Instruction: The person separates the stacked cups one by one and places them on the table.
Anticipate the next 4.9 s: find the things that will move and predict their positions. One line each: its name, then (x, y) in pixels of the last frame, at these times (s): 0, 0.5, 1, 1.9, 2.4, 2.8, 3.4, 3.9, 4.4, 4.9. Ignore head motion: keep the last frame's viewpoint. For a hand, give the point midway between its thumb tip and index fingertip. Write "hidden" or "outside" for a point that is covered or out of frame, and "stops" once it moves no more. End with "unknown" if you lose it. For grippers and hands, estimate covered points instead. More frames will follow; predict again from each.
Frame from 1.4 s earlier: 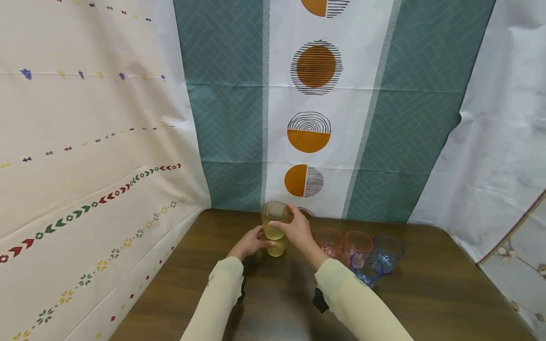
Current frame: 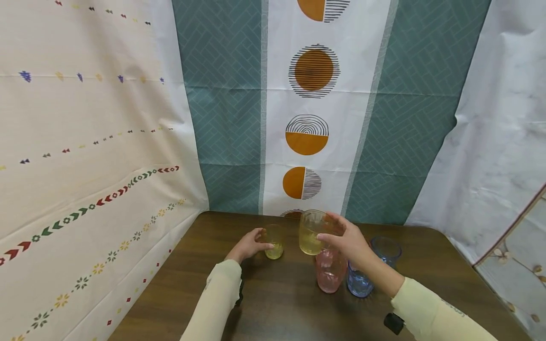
yellow translucent cup: (312, 233) (349, 243) (384, 255) (404, 276) (397, 280) stops
yellow translucent cup: (273, 242) (273, 243) (274, 242) (273, 242) (273, 242) (274, 242) (274, 242) (273, 240) (278, 237) (288, 246)
right hand: (320, 224) (359, 234) (398, 248) (416, 272) (408, 275) (405, 277) stops

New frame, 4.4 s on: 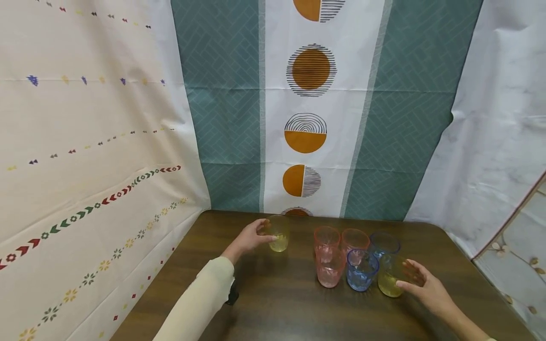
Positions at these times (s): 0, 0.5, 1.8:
yellow translucent cup: (278, 234) (288, 242) (296, 266)
left hand: (270, 230) (279, 238) (288, 260)

